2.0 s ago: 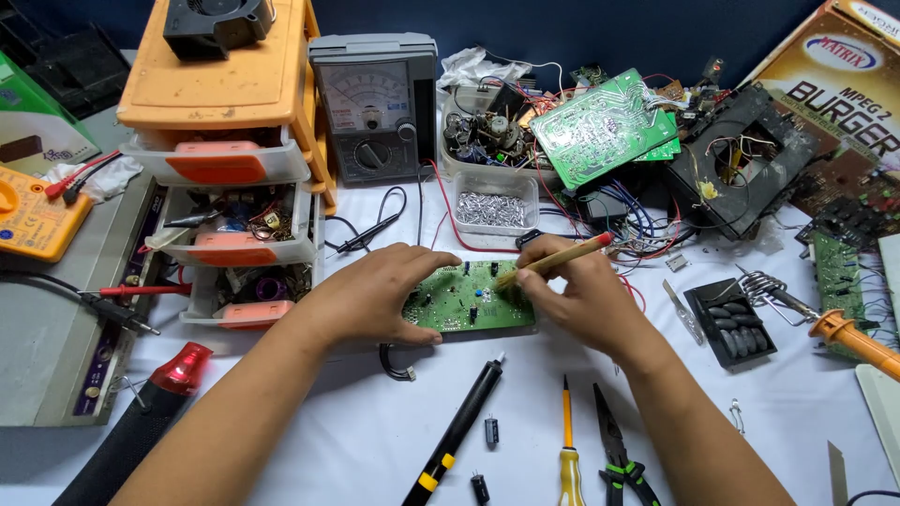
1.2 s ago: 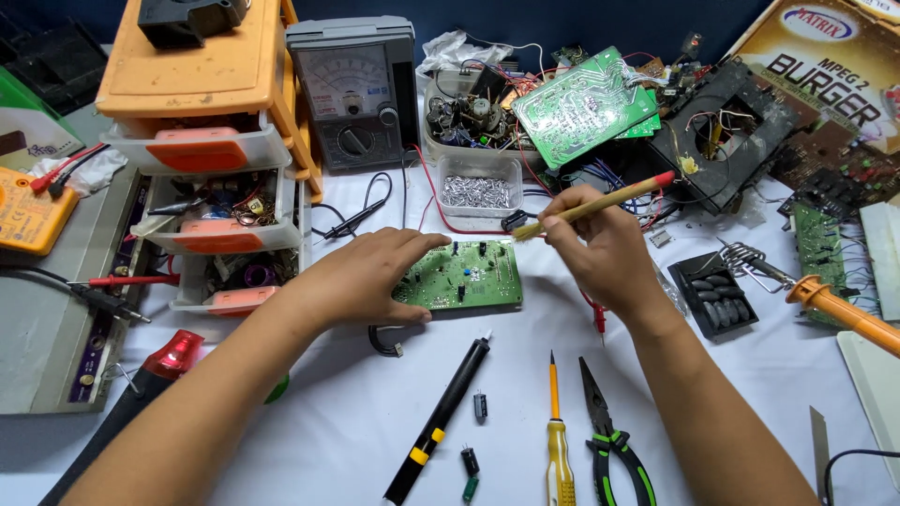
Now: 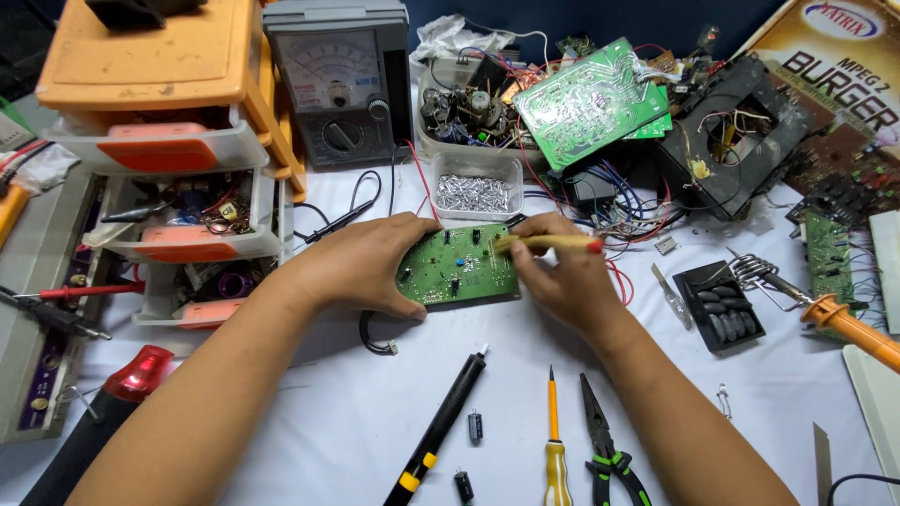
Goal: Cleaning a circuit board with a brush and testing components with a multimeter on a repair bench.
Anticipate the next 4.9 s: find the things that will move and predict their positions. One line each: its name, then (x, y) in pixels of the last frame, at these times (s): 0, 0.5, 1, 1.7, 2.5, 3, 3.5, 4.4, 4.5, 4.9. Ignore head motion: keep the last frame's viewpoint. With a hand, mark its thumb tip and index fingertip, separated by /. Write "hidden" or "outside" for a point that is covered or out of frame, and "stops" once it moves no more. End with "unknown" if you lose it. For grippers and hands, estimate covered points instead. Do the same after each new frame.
wooden brush with red tip: (548, 242) (557, 251) (541, 263) (572, 238) (561, 234) (566, 246) (544, 250) (532, 252) (541, 243) (554, 253)
right hand: (503, 248)/(506, 237) (504, 254)/(507, 246) (495, 265)/(503, 258) (521, 244)/(525, 242) (530, 237)/(539, 237) (516, 250)/(523, 250) (496, 257)/(502, 254) (509, 254)/(515, 252) (529, 242)/(530, 240) (524, 250)/(526, 246)

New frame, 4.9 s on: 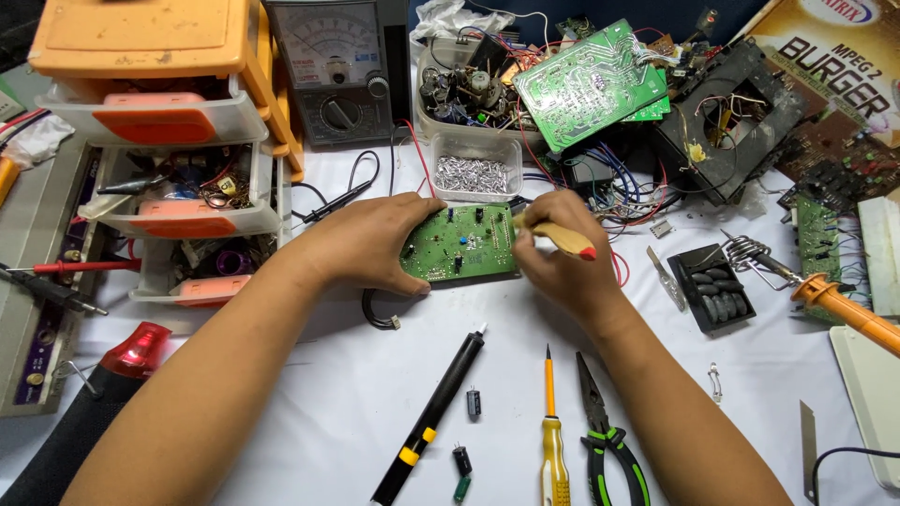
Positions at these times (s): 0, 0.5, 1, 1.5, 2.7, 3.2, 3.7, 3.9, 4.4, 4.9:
wooden brush with red tip: (554, 233) (547, 232) (549, 236) (560, 232) (582, 229) (554, 227) (556, 227) (551, 232) (555, 229) (551, 239)
right hand: (524, 230)/(526, 226) (504, 244)/(510, 235) (492, 252)/(502, 240) (504, 239)/(514, 232) (525, 221)/(540, 216) (504, 225)/(513, 221) (509, 221)/(515, 220) (504, 226)/(509, 223) (517, 221)/(524, 220) (505, 229)/(514, 226)

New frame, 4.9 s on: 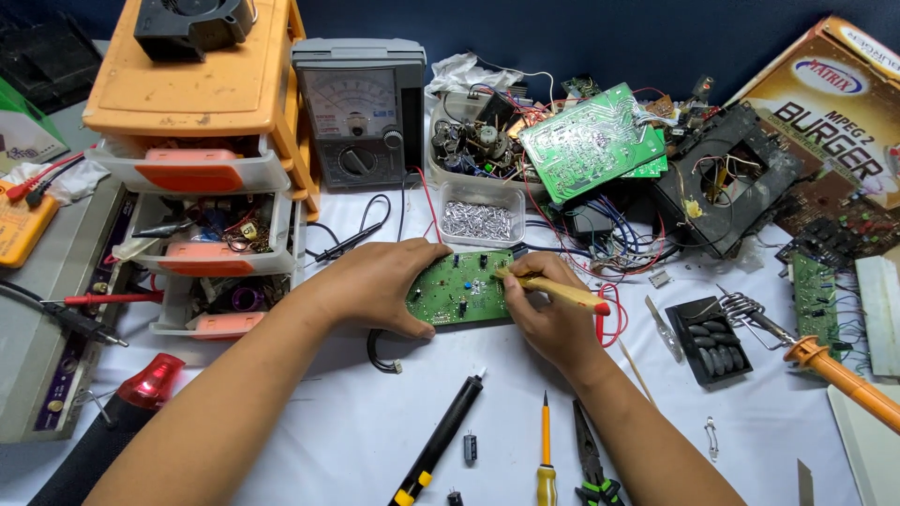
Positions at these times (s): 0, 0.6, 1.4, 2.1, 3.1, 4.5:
wooden brush with red tip: (551, 288) (549, 294) (557, 290) (547, 295) (588, 344) (506, 415)
left hand: (432, 335)/(445, 247) (432, 336)/(444, 249) (433, 336)/(446, 247) (432, 335)/(447, 247) (420, 328)/(450, 240) (414, 355)/(442, 264)
right hand: (508, 276)/(517, 273) (510, 283)/(516, 285) (509, 287)/(515, 284) (499, 298)/(504, 294) (561, 338)/(553, 326) (564, 357)/(550, 344)

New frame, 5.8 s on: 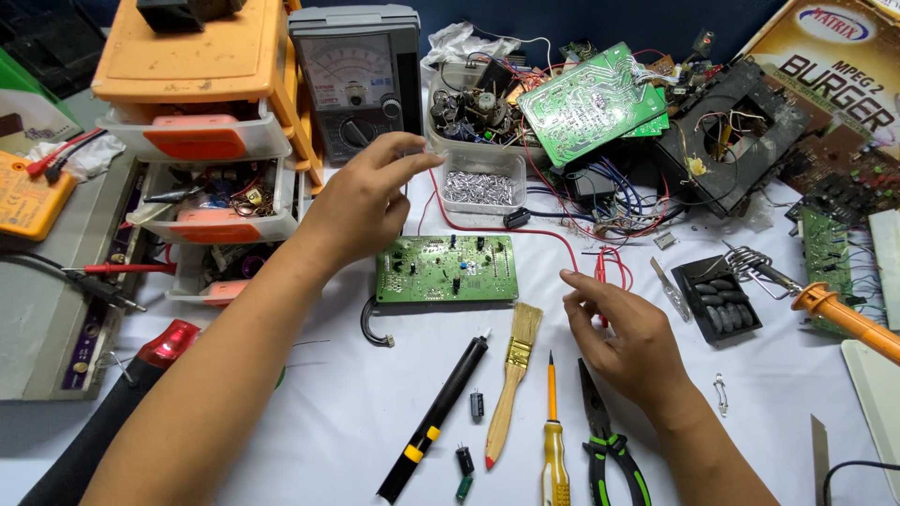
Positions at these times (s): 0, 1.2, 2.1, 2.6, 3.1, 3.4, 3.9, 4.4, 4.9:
black multimeter probe: (353, 214) (353, 214) (376, 183) (369, 150) (396, 165) (442, 192) (437, 194) (446, 202) (446, 204)
red multimeter probe: (600, 278) (596, 291) (598, 285) (602, 289) (630, 199) (623, 153) (488, 169) (444, 191) (442, 194)
left hand: (394, 194)/(437, 163) (331, 285)/(343, 280) (357, 201)/(360, 200) (353, 176)/(383, 181) (394, 182)/(413, 127) (431, 190)/(443, 177) (443, 205)/(451, 174) (447, 212)/(456, 191) (446, 208)/(457, 194)
right hand: (573, 306)/(564, 277) (584, 297)/(581, 280) (591, 295)/(596, 284) (595, 317)/(599, 294) (642, 241)/(629, 220) (616, 178)/(618, 154) (504, 187)/(487, 164) (466, 210)/(446, 189) (466, 205)/(450, 194)

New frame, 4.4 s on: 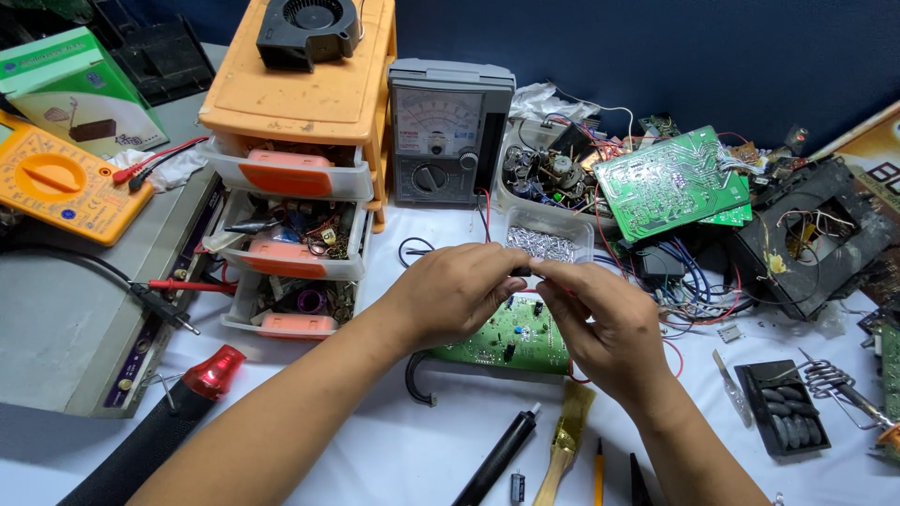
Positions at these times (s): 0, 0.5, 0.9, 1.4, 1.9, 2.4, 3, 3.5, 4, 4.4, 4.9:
black multimeter probe: (520, 270) (521, 273) (521, 273) (521, 274) (522, 274) (510, 269) (504, 222) (524, 209) (492, 243) (499, 281) (501, 285)
red multimeter probe: (543, 277) (542, 280) (544, 280) (544, 281) (545, 281) (670, 257) (660, 257) (630, 298) (630, 308) stops
left hand: (521, 281)/(531, 259) (522, 278)/(533, 263) (523, 279)/(533, 266) (523, 279)/(535, 266) (524, 280)/(535, 266) (520, 279)/(525, 257) (510, 254)/(525, 225) (515, 250)/(529, 220) (512, 269)/(515, 262) (505, 301)/(518, 293) (499, 305)/(516, 299)
right hand: (543, 284)/(527, 261) (545, 280)/(531, 267) (548, 281)/(533, 268) (548, 282)/(533, 270) (548, 283)/(535, 267) (656, 263)/(664, 237) (637, 298)/(677, 251) (611, 298)/(591, 292) (617, 307)/(596, 299) stops

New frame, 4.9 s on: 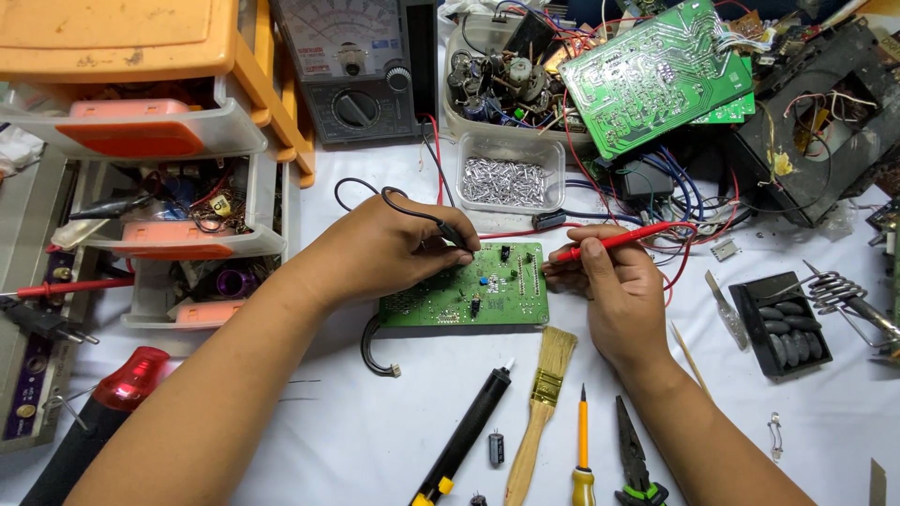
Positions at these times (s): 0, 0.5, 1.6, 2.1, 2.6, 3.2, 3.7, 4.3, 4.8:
red multimeter probe: (607, 242) (609, 243) (609, 241) (609, 241) (602, 250) (593, 254) stops
right hand: (594, 243)/(571, 238) (594, 243)/(571, 238) (593, 240)/(571, 233) (595, 240)/(572, 234) (575, 253)/(564, 251) (567, 252)/(555, 254) stops

